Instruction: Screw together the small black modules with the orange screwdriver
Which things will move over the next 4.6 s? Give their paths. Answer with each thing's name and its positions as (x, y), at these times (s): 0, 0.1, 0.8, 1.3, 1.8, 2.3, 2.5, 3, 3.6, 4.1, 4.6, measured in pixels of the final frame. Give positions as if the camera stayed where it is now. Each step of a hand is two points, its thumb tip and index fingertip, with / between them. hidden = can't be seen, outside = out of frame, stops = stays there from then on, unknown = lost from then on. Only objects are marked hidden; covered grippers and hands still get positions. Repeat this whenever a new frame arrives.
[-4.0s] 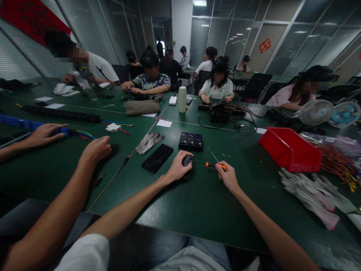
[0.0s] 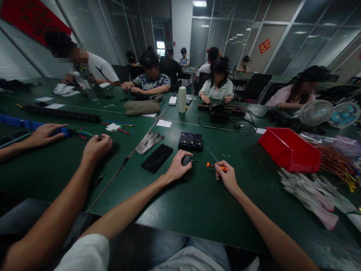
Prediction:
left hand: (190, 162)/(193, 156) (189, 161)/(191, 153) (190, 162)/(192, 154) (191, 165)/(193, 157) (194, 164)/(191, 158) (195, 163)/(192, 158) (196, 164)/(193, 156) (198, 169)/(193, 152) (197, 165)/(190, 151) (192, 158)/(190, 153) (196, 162)/(192, 155)
right hand: (217, 166)/(216, 167) (218, 165)/(217, 166) (216, 165)/(215, 163) (212, 172)/(210, 167) (211, 172)/(209, 168) (211, 172)/(209, 168) (211, 172)/(209, 168) (211, 172)/(209, 169) (211, 172)/(209, 168) (210, 172)/(209, 167) (203, 175)/(204, 165)

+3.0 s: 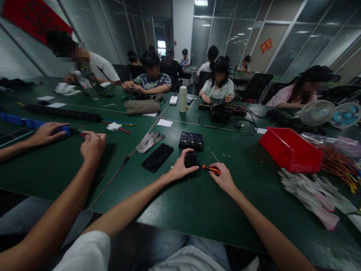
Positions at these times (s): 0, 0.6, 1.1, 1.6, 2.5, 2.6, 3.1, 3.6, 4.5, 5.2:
small black rectangular module: (191, 161) (189, 159) (190, 160) (193, 164) (201, 167) stops
left hand: (198, 168)/(193, 151) (197, 165)/(191, 150) (192, 157)/(191, 152) (197, 162)/(193, 155) (204, 174)/(203, 162) (204, 174)/(204, 162) (205, 174)/(204, 162) (205, 174)/(204, 163) (203, 168)/(203, 162) (204, 171)/(202, 162)
right hand: (212, 172)/(209, 168) (211, 171)/(209, 167) (210, 171)/(209, 167) (203, 175)/(204, 164) (212, 172)/(214, 162) (211, 172)/(213, 162) (210, 172)/(212, 163) (210, 172)/(212, 164) (210, 171)/(213, 160) (208, 172)/(212, 160)

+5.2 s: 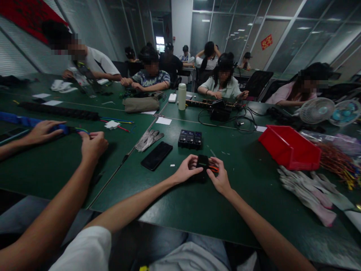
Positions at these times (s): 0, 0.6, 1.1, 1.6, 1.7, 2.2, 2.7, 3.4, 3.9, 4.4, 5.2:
left hand: (203, 170)/(201, 160) (196, 160)/(195, 156) (201, 166)/(202, 160) (199, 164)/(202, 162) (198, 164)/(202, 163) (198, 164)/(201, 162) (198, 164)/(201, 163) (198, 165)/(202, 163) (198, 165)/(202, 161) stops
right hand: (208, 170)/(211, 158) (203, 174)/(207, 159) (217, 162)/(217, 157) stops

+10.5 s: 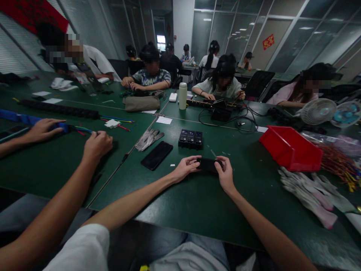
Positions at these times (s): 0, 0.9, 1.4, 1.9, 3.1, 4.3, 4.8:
small black rectangular module: (208, 166) (207, 166) (205, 161) (203, 162) (194, 159) (196, 160) (199, 166)
left hand: (199, 163)/(202, 156) (201, 168)/(201, 155) (197, 160)/(198, 155) (198, 162)/(196, 153) (190, 153)/(197, 155) (193, 155)/(198, 157) (200, 164)/(201, 158)
right hand: (217, 162)/(218, 158) (217, 162)/(215, 160) (210, 168)/(213, 160) (208, 170)/(211, 160) (232, 165)/(234, 164) (227, 170)/(224, 167) (217, 166)/(218, 164)

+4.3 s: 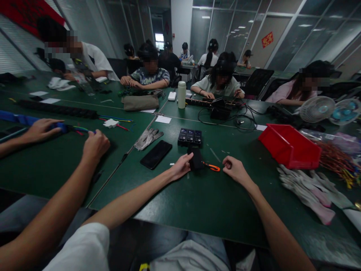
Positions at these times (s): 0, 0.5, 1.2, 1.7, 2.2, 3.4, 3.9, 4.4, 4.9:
small black rectangular module: (195, 159) (198, 165) (198, 169) stops
left hand: (193, 154)/(197, 155) (199, 163)/(201, 157) (201, 163)/(202, 161) (201, 163)/(202, 161) stops
right hand: (226, 168)/(223, 165) (217, 165)/(217, 163) (207, 171)/(207, 169) (207, 172)/(206, 170) (206, 172)/(206, 169) (206, 171)/(205, 167) (206, 171)/(205, 168) stops

